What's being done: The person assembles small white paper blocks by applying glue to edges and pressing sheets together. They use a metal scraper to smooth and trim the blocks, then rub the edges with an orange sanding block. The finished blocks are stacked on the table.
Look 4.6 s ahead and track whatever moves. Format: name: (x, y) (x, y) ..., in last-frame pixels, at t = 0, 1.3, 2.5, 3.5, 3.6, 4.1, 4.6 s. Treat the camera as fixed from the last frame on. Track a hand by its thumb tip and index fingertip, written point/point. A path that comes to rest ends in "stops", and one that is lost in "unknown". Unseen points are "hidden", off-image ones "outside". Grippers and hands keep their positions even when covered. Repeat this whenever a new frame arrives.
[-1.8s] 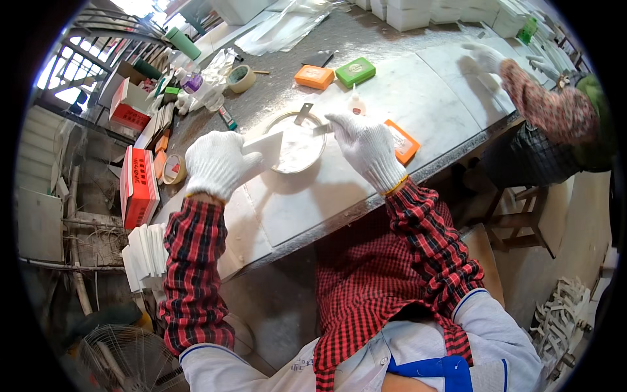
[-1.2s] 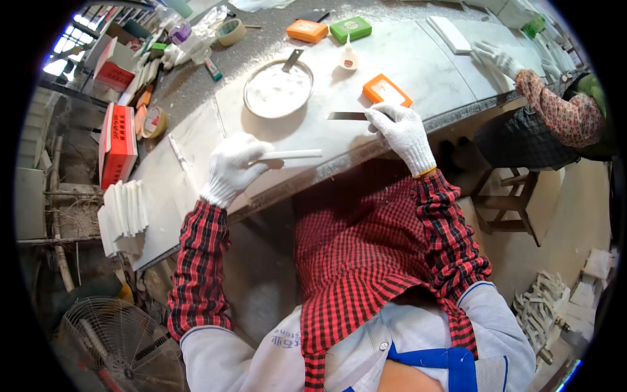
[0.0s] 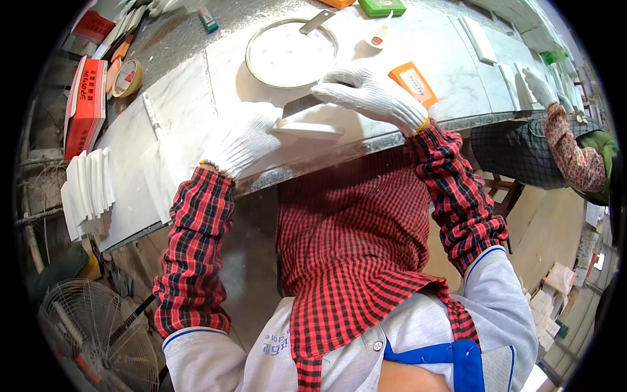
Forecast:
white rectangular tile: (306, 129) (255, 62) (296, 134) stops
metal scraper blade: (307, 103) hidden (338, 109) (313, 132) (313, 133) (284, 125) (323, 150)
left hand: (274, 132)/(276, 124) (235, 39)/(229, 34) (264, 131)/(281, 122) (260, 125)/(279, 117) (260, 124)/(277, 117) (256, 126)/(272, 117) (261, 127)/(277, 120)
right hand: (317, 91)/(317, 89) (309, 33)/(295, 24) (349, 105)/(349, 109) (320, 129)/(320, 115) (318, 128)/(320, 117) (296, 120)/(302, 113) (328, 142)/(329, 130)

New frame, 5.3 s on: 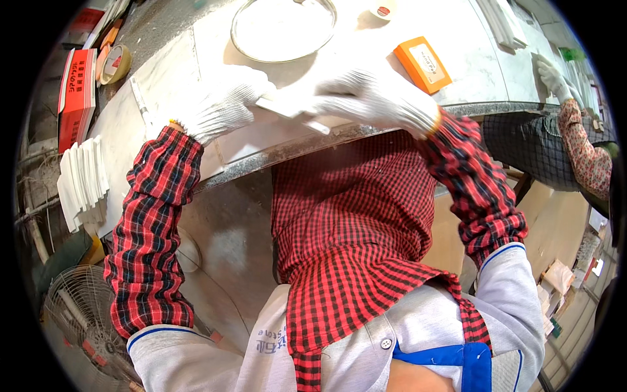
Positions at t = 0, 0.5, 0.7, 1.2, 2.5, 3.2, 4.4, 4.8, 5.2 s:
white rectangular tile: (291, 111) (289, 110) (292, 113) (292, 113) (276, 112) (285, 92) (289, 104) (285, 107) (331, 161)
metal scraper blade: (307, 116) (332, 133) (378, 136) (365, 143) (376, 112) (322, 74) hidden (385, 82) (365, 114)
left hand: (256, 107)/(269, 94) (249, 104)/(266, 97) (251, 103)/(266, 96) (249, 104)/(267, 98) (246, 117)/(255, 103) (285, 104)/(278, 91) (289, 106)/(302, 93) (304, 93)/(302, 89) (333, 132)/(335, 127)
right hand: (314, 108)/(312, 98) (341, 121)/(339, 114) (388, 125)/(389, 119) (371, 136)/(373, 129) (390, 125)/(376, 129) (337, 84)/(318, 76) (344, 84)/(322, 70) (397, 100)/(380, 84) (378, 133)/(368, 120)

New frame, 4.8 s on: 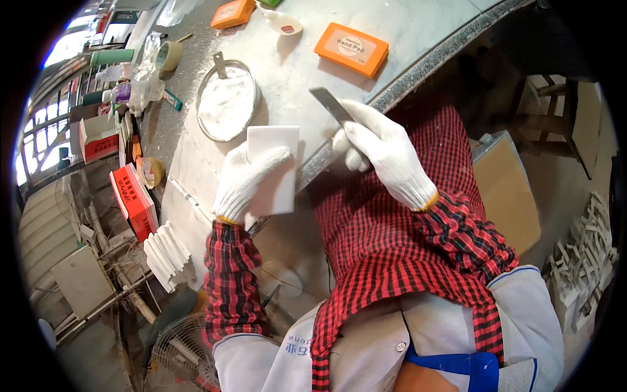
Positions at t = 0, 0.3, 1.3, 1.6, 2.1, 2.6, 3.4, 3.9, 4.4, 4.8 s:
white rectangular tile: (272, 171) (330, 193) (345, 180) (344, 179) (346, 180) (347, 181) (344, 180) (344, 181) (342, 180) (312, 182)
metal scraper blade: (334, 108) (336, 144) (352, 137) (331, 140) (318, 152) (318, 154) (327, 155) (317, 156) (327, 148) (352, 134)
left hand: (279, 154)/(281, 144) (318, 173)/(326, 158) (328, 175)/(340, 155) (320, 171)/(337, 153) (321, 169)/(339, 151) (326, 170)/(342, 155) (322, 169)/(340, 156) (325, 170)/(340, 157) (323, 170)/(342, 158) (306, 190)/(304, 177)
right hand: (351, 124)/(335, 109) (354, 157)/(345, 145) (352, 154)/(360, 140) (349, 146)/(345, 135) (335, 161)/(326, 146) (336, 166)/(321, 148) (345, 168)/(322, 146) (335, 164)/(312, 148) (344, 159)/(327, 135) (360, 162)/(353, 129)

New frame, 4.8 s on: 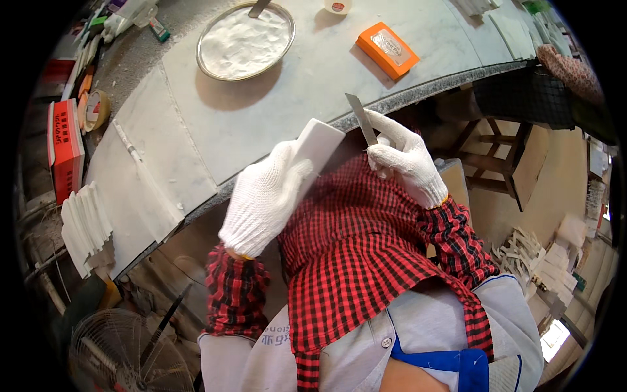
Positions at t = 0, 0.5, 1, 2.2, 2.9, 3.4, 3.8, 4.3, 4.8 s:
white rectangular tile: (310, 157) (304, 179) (318, 176) (273, 144) (265, 135) stops
metal scraper blade: (362, 121) (311, 127) (323, 137) (316, 78) (282, 57) (288, 55) (282, 66) (283, 71) (278, 74)
left hand: (303, 164)/(298, 150) (295, 160)/(300, 154) (309, 155)/(318, 150) (271, 140)/(252, 95) (257, 120)/(246, 91) (255, 123)/(243, 94) stops
right hand: (369, 148)/(359, 117) (324, 155)/(319, 124) (334, 155)/(328, 127) (349, 85)/(341, 87) (304, 47)/(298, 41) (314, 42)/(308, 45) (313, 50)/(305, 52) (313, 57)/(305, 56) (307, 64)/(300, 58)

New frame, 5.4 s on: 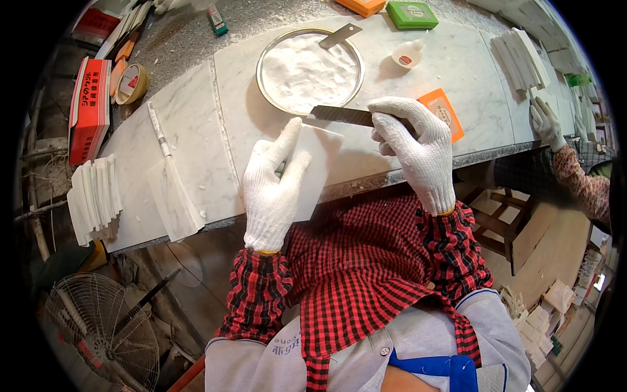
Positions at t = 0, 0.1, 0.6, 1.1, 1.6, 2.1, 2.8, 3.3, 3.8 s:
white rectangular tile: (310, 171) (310, 171) (311, 170) (319, 167) (314, 160) (314, 161) (321, 157) (328, 153) (322, 155)
metal scraper blade: (345, 116) (346, 116) (339, 122) (359, 117) (351, 131) (352, 131) (354, 91) stops
white glue squeeze bottle: (408, 54) (408, 54) (408, 54) (408, 54) (408, 54) (408, 54) (408, 54) (414, 55) (399, 162)
left hand: (304, 158)/(294, 121) (302, 159)/(293, 122) (305, 159)/(294, 122) (311, 159)/(295, 117) (315, 159)/(288, 112) (317, 159)/(292, 110) (314, 159)/(294, 111) (320, 157)/(305, 112) (320, 158)/(308, 111)
right hand: (379, 118)/(371, 106) (379, 119)/(372, 108) (373, 132)/(371, 115) (395, 122)/(388, 109) (376, 132)/(370, 118) (381, 131)/(374, 117) (392, 74)/(391, 63) (413, 57)/(416, 48) (412, 154)/(399, 155)

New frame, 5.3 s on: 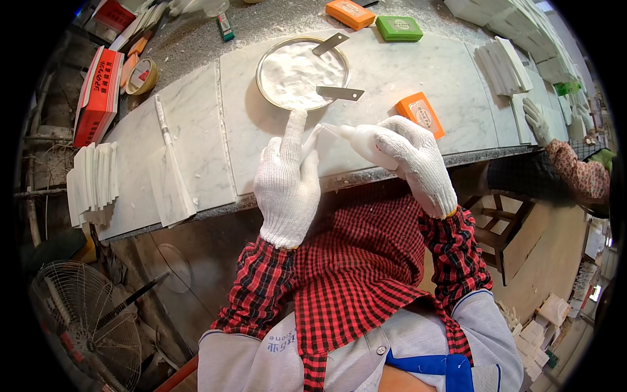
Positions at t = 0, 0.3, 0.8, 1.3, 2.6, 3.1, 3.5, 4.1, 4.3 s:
white rectangular tile: (309, 149) (309, 149) (309, 149) (309, 149) (314, 170) (310, 160) (309, 147) stops
white glue squeeze bottle: (369, 143) (370, 143) (371, 142) (371, 142) (385, 136) (408, 89) (394, 69) stops
right hand: (379, 132)/(370, 138) (380, 135)/(372, 139) (380, 134)/(372, 139) (379, 132)/(372, 138) (399, 128)/(384, 131) (406, 91)/(401, 80) (390, 73)/(395, 65) (352, 85)/(353, 77) (360, 84)/(358, 77)

